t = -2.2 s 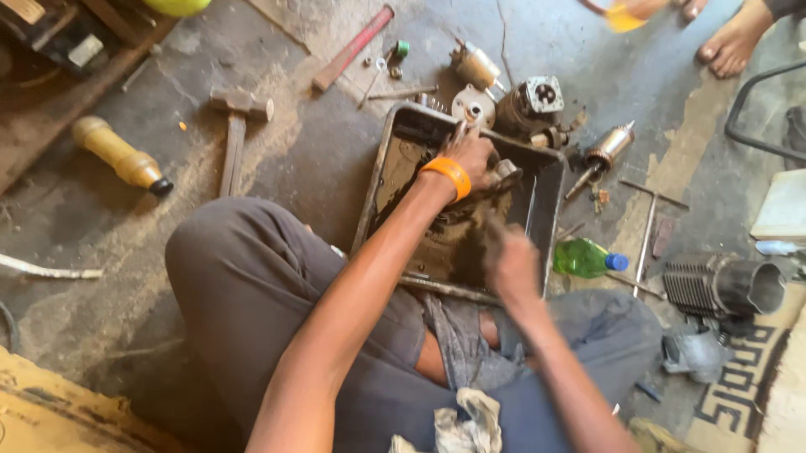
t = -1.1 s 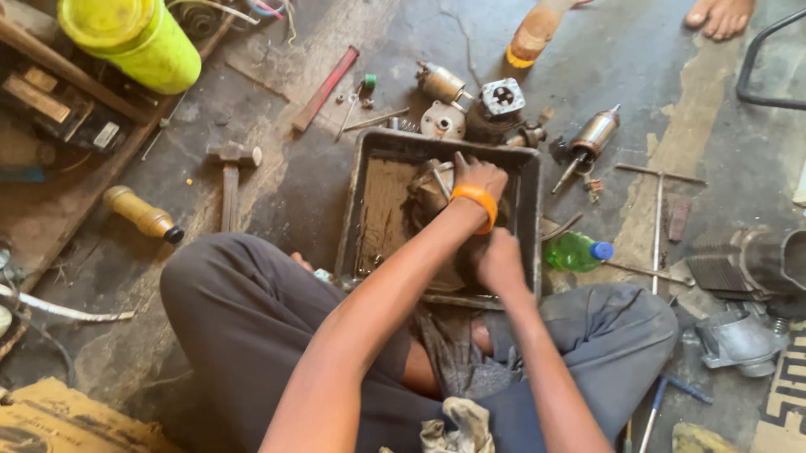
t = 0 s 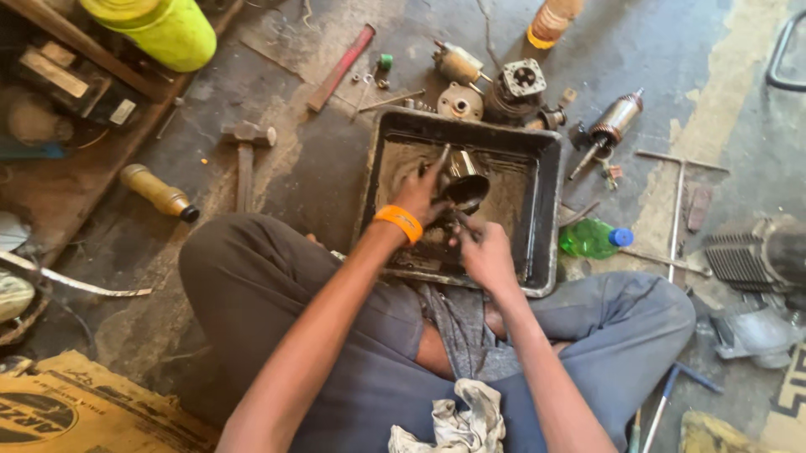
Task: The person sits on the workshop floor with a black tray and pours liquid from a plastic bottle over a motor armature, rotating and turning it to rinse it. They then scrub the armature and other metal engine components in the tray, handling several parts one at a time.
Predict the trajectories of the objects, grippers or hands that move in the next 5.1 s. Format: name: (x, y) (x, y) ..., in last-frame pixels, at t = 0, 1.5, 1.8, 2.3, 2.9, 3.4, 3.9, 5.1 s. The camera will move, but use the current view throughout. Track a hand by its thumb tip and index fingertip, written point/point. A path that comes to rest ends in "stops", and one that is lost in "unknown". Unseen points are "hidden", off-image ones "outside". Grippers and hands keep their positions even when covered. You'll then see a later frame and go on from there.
metal starter motor housing: (461, 184) (467, 178) (462, 179) (454, 176) (450, 164) (462, 166) (452, 177) (438, 159)
small cleaning brush: (461, 223) (468, 218) (467, 219) (476, 209) (443, 203) (478, 194) (479, 215) (448, 205)
left hand: (450, 205)/(451, 145) (442, 182)/(465, 144) (436, 177)/(468, 140) (421, 179)/(461, 139) (431, 190)/(437, 126) (431, 185)/(456, 138) (425, 183)/(452, 139) (427, 186)/(425, 130)
right hand: (471, 234)/(463, 226) (481, 224)/(481, 209) (476, 224)/(474, 206) (479, 229)/(477, 212) (462, 207)/(454, 193) (474, 212)/(474, 198) (497, 240)/(490, 223) (461, 207)/(455, 198)

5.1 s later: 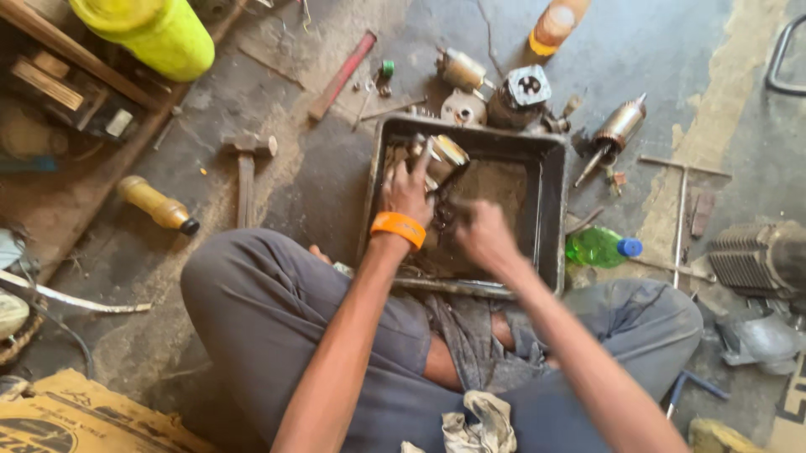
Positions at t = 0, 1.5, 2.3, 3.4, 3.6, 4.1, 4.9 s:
metal starter motor housing: (441, 166) (447, 170) (418, 173) (476, 168) (475, 167) (478, 167) (478, 190)
small cleaning brush: (451, 211) (474, 197) (458, 218) (449, 205) (454, 201) (466, 189) (505, 191)
left hand: (430, 193)/(428, 137) (437, 193)/(435, 133) (482, 178)/(484, 157) (488, 158)/(480, 134) (491, 163)/(485, 136) (497, 150)/(487, 136) (505, 153)/(477, 166)
right hand: (465, 214)/(458, 204) (481, 227)/(470, 209) (457, 228)/(452, 215) (460, 212)/(457, 205) (478, 209)/(475, 204) (476, 203)/(473, 192) (508, 207)/(500, 198)

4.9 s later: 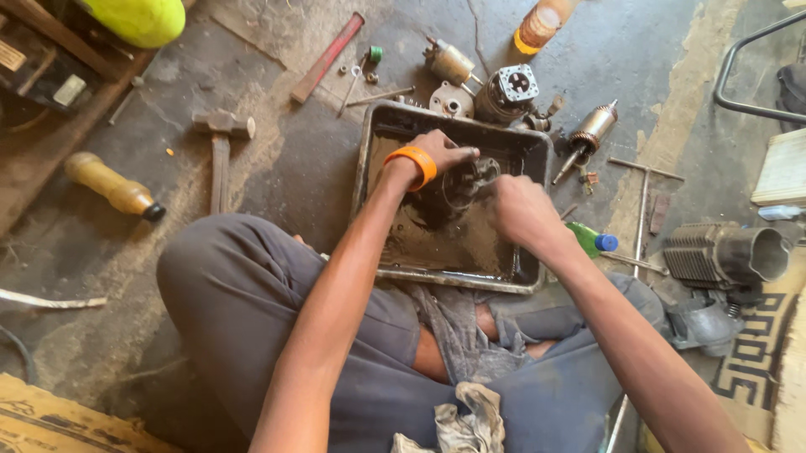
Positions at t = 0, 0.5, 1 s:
small cleaning brush: (485, 186) (456, 205) (444, 204)
right hand: (488, 202)/(479, 193) (471, 207)/(458, 191) (459, 211)/(448, 201)

